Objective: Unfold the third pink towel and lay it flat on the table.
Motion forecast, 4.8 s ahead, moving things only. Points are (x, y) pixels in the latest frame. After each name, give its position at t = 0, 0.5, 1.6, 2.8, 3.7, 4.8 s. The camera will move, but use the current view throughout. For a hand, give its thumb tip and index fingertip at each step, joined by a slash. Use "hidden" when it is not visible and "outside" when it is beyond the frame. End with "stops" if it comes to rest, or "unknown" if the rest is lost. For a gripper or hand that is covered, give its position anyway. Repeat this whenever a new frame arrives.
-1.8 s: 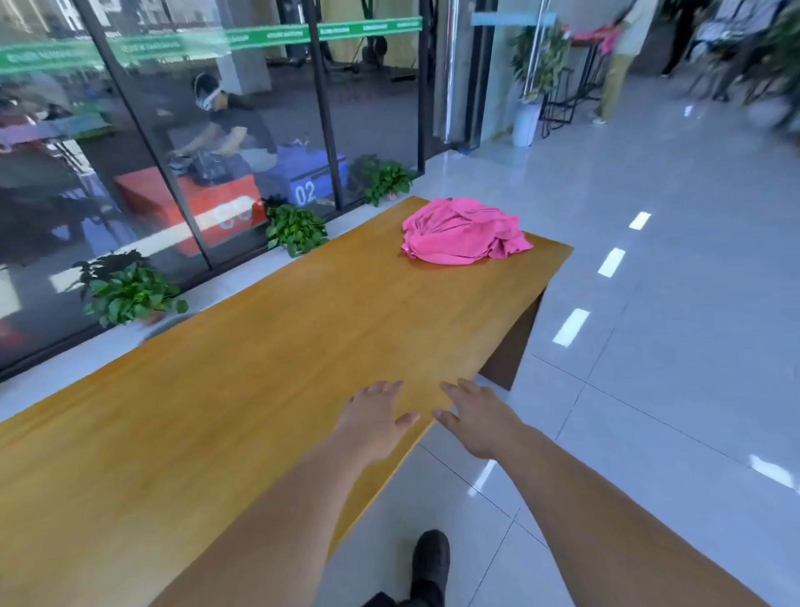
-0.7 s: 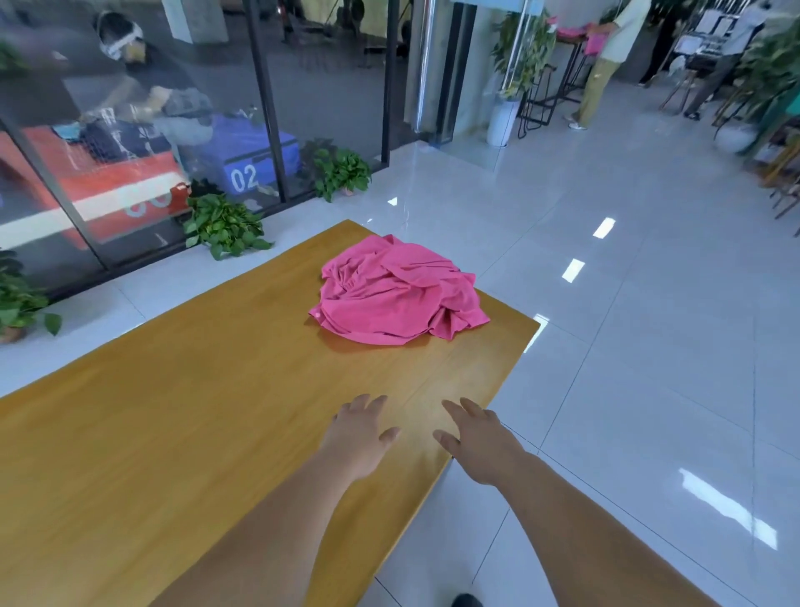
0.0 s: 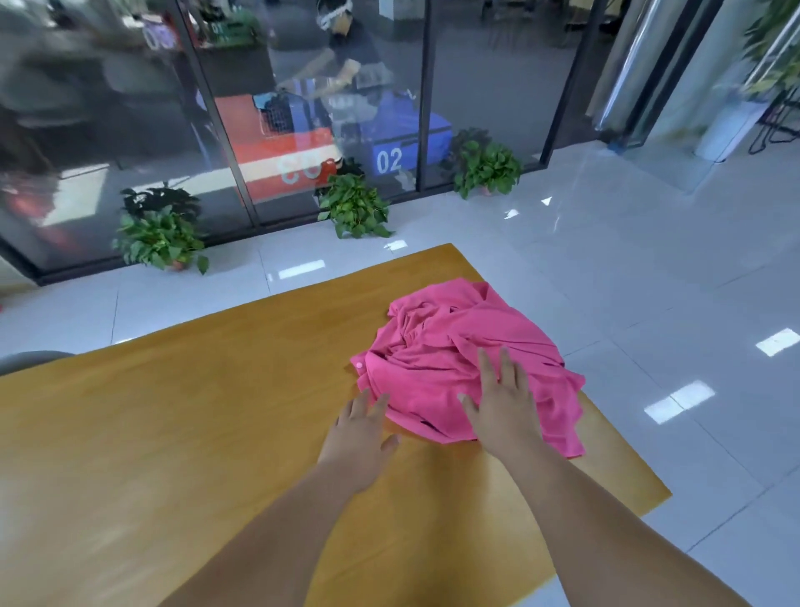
pink towel: (462, 357) (460, 360) (450, 363) outside (169, 494) outside
left hand: (398, 433)/(384, 389) (431, 374)/(406, 334) (436, 299)/(392, 256) unknown
right hand: (460, 392)/(485, 350) (481, 346)/(505, 314) (457, 295)/(481, 262) outside (211, 454)/(192, 409) outside

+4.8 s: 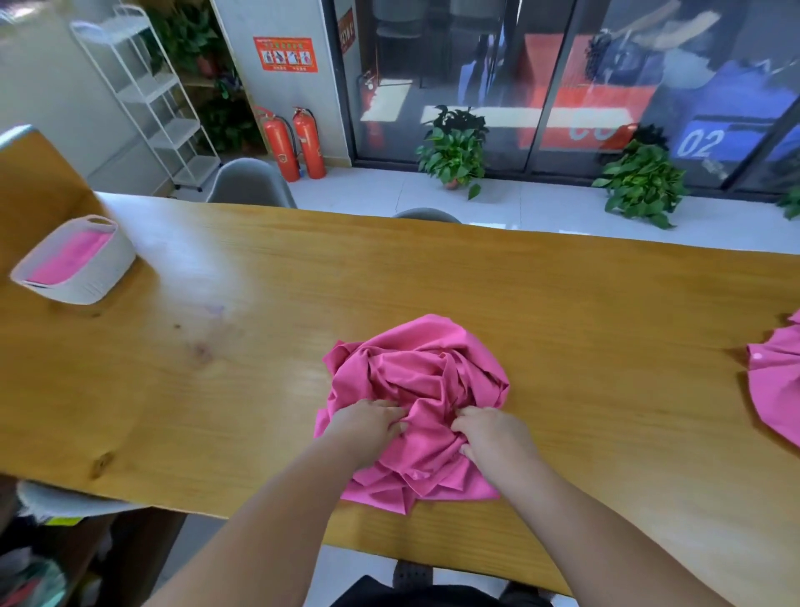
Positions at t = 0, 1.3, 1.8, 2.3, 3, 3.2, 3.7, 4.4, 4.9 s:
pink towel: (419, 407) (481, 362) (477, 346) (497, 317) (486, 326) (486, 322) (486, 318) (488, 364) (483, 385)
left hand: (407, 418)/(408, 411) (496, 344)/(490, 315) (500, 305)/(496, 283) (514, 268)/(505, 254) (488, 315)/(483, 255) (491, 312)/(481, 250) (482, 264)/(467, 254) (472, 346)/(468, 321) (476, 385)/(466, 355)
right hand: (460, 444)/(452, 428) (596, 360)/(599, 338) (564, 333)/(571, 316) (621, 275)/(622, 273) (593, 289)/(604, 276) (565, 298)/(560, 287) (532, 289)/(538, 273) (558, 336)/(583, 297) (590, 381)/(599, 351)

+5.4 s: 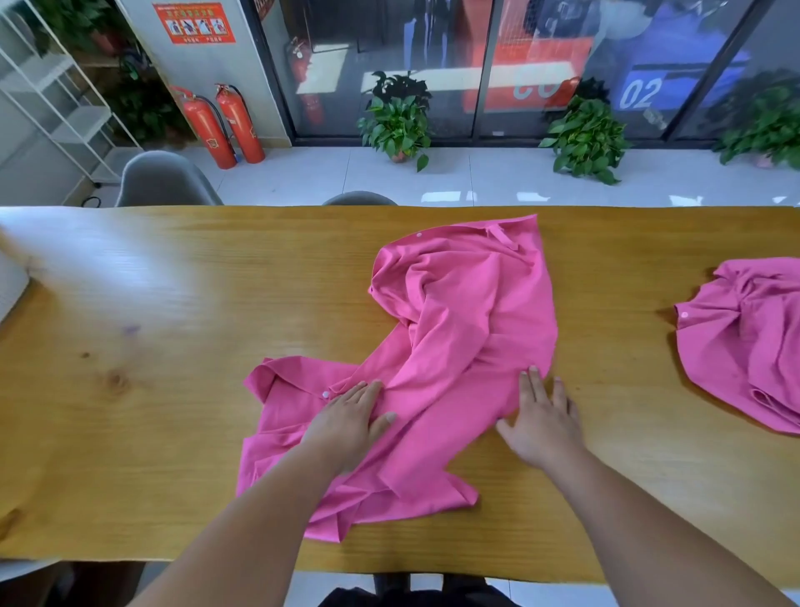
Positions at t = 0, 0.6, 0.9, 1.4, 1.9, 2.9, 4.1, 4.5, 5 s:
pink towel: (419, 382) (442, 395) (478, 405) (509, 419) (489, 404) (394, 359) (461, 396) (476, 400) (458, 406)
left hand: (391, 409)/(377, 379) (416, 437)/(407, 388) (463, 461)/(456, 409) (507, 490)/(473, 439) (474, 463)/(435, 417) (371, 402)/(373, 356) (561, 536)/(544, 483) (582, 537)/(561, 492) (545, 474)/(531, 445)
right hand: (497, 413)/(529, 371) (493, 471)/(525, 405) (558, 473)/(583, 415) (591, 506)/(597, 441) (578, 484)/(590, 426) (563, 438)/(583, 399) (641, 499)/(646, 454) (674, 526)/(667, 498) (622, 477)/(619, 439)

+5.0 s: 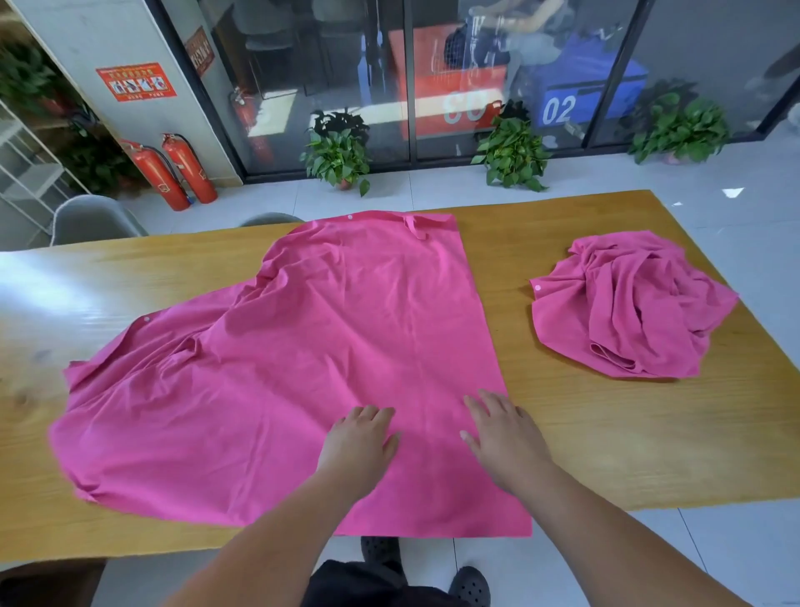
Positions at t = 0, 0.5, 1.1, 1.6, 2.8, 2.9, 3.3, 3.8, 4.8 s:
pink towel: (319, 382) (294, 359) (331, 321) (352, 297) (330, 305) (332, 306) (320, 318) (313, 360) (351, 380)
left hand: (396, 432)/(391, 411) (342, 365)/(337, 342) (339, 272)/(327, 253) (352, 266)/(334, 248) (326, 247)/(309, 222) (327, 242)/(310, 221) (339, 329)/(324, 309) (303, 402)/(285, 377) (266, 479)/(252, 447)
right hand: (463, 428)/(469, 397) (430, 371)/(452, 352) (438, 260)/(444, 245) (433, 218)/(447, 198) (432, 238)/(448, 220) (432, 235)/(449, 219) (417, 307)/(440, 287) (421, 399)/(444, 361) (419, 449)/(455, 414)

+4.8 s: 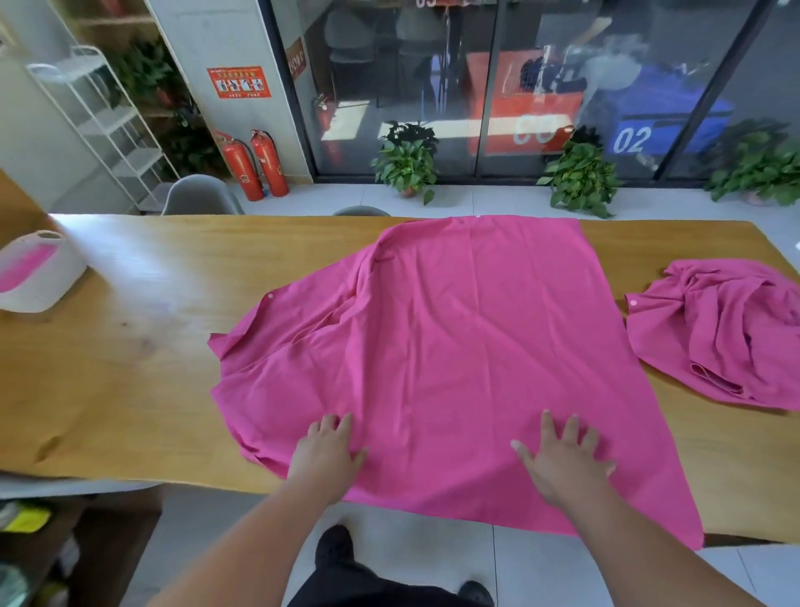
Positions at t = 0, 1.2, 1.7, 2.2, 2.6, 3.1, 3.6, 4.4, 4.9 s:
pink towel: (450, 363) (374, 322) (356, 328) (357, 316) (355, 321) (354, 314) (356, 313) (335, 307) (333, 323)
left hand: (365, 443)/(350, 413) (193, 330)/(179, 316) (224, 362)/(220, 336) (190, 330)/(185, 306) (223, 375)/(226, 350) (163, 325)/(171, 318) (222, 363)/(235, 346) (173, 300)/(173, 304) (180, 388)/(190, 372)
right hand: (515, 438)/(548, 412) (340, 399)/(395, 362) (257, 383)/(288, 332) (305, 398)/(337, 341) (260, 404)/(272, 371) (340, 348)/(341, 342) (287, 364)/(280, 346) (313, 327)/(309, 321) (263, 376)/(275, 346)

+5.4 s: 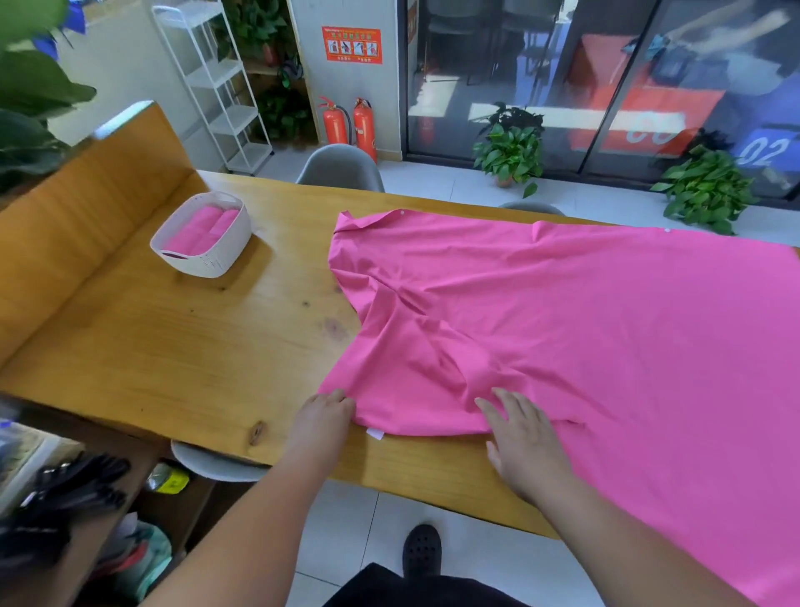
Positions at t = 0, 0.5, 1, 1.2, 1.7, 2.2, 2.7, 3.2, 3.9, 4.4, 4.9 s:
pink towel: (594, 357) (599, 384) (623, 401) (606, 397) (523, 365) (481, 344) (477, 297) (459, 278) (427, 260) stops
left hand: (328, 446)/(339, 432) (291, 452)/(302, 424) (347, 500)/(344, 448) (335, 486)/(330, 440) (256, 409)/(248, 402) (280, 338)/(282, 332) (316, 244)/(324, 230) (336, 220)/(355, 212) (326, 150)/(322, 147) (351, 211)/(337, 193) (329, 198)/(316, 190)
right hand: (488, 438)/(482, 393) (488, 486)/(497, 447) (493, 548)/(498, 487) (481, 529)/(487, 470) (355, 459)/(373, 435) (361, 364)/(380, 342) (385, 262)/(400, 239) (390, 239)/(407, 220) (396, 227)/(410, 210) (397, 221)/(412, 202) (402, 214)/(411, 201)

